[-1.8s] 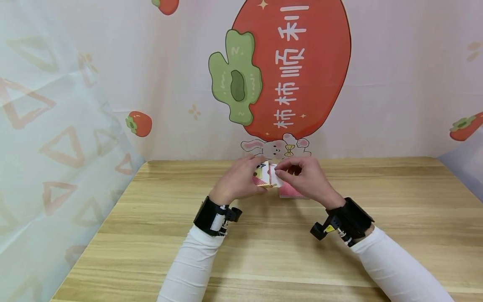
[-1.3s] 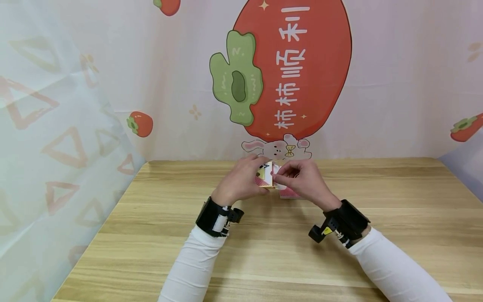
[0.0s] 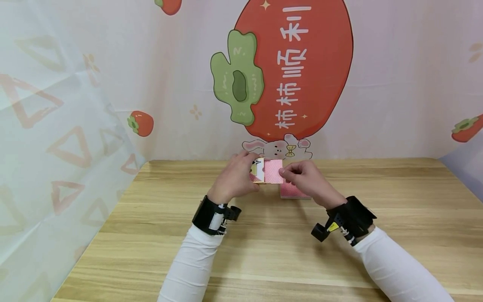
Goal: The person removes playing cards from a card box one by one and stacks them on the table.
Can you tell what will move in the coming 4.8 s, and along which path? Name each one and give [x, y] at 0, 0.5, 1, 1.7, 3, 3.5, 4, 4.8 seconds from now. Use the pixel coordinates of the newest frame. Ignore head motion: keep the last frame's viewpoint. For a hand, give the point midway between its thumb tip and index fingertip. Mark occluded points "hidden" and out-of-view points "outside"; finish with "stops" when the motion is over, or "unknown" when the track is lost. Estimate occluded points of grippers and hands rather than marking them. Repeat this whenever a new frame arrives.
playing card box: [257, 171] [253, 170] [258, 177] [261, 182] [256, 181] stops
pink-backed playing card: [273, 171] [272, 171] [276, 180] [280, 184] [283, 183] [293, 177] [295, 183] [294, 186]
left hand: [257, 173] [251, 173] [255, 182] [258, 187] [253, 185] [247, 184] [247, 184] unknown
right hand: [278, 175] [282, 173] [275, 181] [274, 188] [278, 193] [292, 187] [295, 190] [293, 193]

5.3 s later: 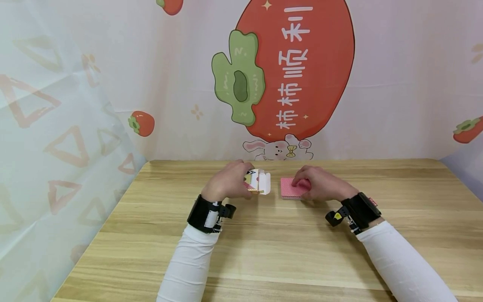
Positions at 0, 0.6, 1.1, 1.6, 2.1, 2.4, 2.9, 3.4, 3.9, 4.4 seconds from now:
playing card box: [255, 181] [255, 181] [255, 182] [256, 181] [259, 180] [260, 179] [264, 181] [267, 181] [273, 179] [276, 178]
left hand: [249, 185] [249, 185] [249, 186] [250, 185] [255, 185] [258, 184] [262, 185] [266, 185] [271, 181] [275, 182]
right hand: [293, 194] [293, 195] [293, 195] [291, 192] [275, 181] [269, 188] [271, 188] [273, 186] [279, 181] [282, 179]

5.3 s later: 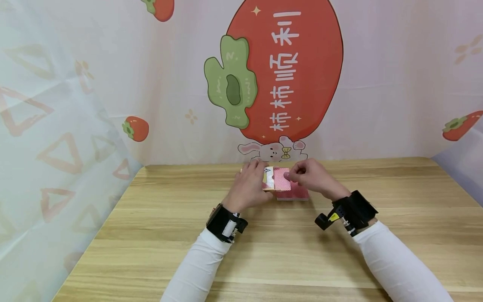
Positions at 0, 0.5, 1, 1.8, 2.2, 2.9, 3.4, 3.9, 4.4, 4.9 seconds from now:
playing card box: [266, 179] [264, 178] [262, 178] [263, 182] [262, 182] [260, 182] [254, 181] stops
pink-backed playing card: [281, 179] [279, 179] [277, 180] [279, 183] [279, 184] [283, 182] [291, 179] [291, 183] [289, 186] [289, 188]
left hand: [267, 181] [263, 180] [262, 180] [261, 183] [261, 185] [256, 186] [248, 183] stops
right hand: [285, 179] [283, 176] [274, 190] [274, 193] [274, 194] [281, 192] [289, 188] [288, 191] [285, 194] [285, 196]

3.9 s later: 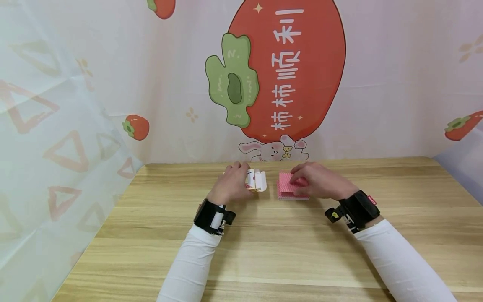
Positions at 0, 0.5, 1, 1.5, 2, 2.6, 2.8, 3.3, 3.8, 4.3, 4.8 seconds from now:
right hand: [289, 190] [287, 194] [286, 195] [286, 196] [286, 196] [286, 196] [286, 196] [286, 196] [286, 197] [291, 190] [289, 179]

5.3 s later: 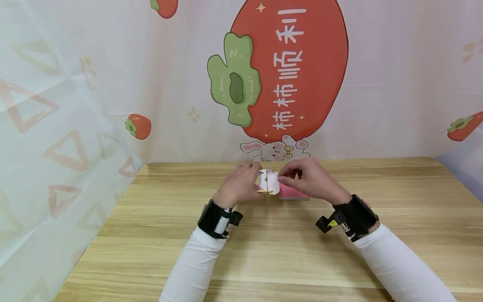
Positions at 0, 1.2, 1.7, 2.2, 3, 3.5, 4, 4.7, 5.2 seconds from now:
right hand: [276, 182] [273, 187] [275, 186] [279, 187] [290, 184] [283, 180] [275, 189] stops

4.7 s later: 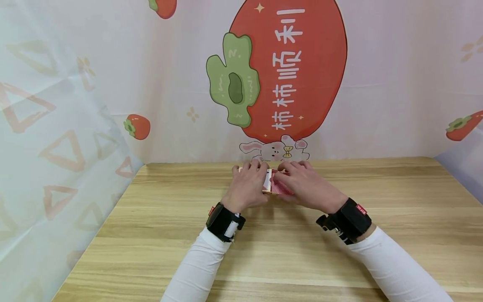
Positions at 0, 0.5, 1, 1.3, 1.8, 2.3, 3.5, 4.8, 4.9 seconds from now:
left hand: [263, 182] [264, 183] [265, 185] [264, 185] [263, 185] [262, 185] [253, 180] stops
right hand: [273, 191] [276, 191] [273, 193] [273, 192] [273, 193] [280, 193] [285, 191] stops

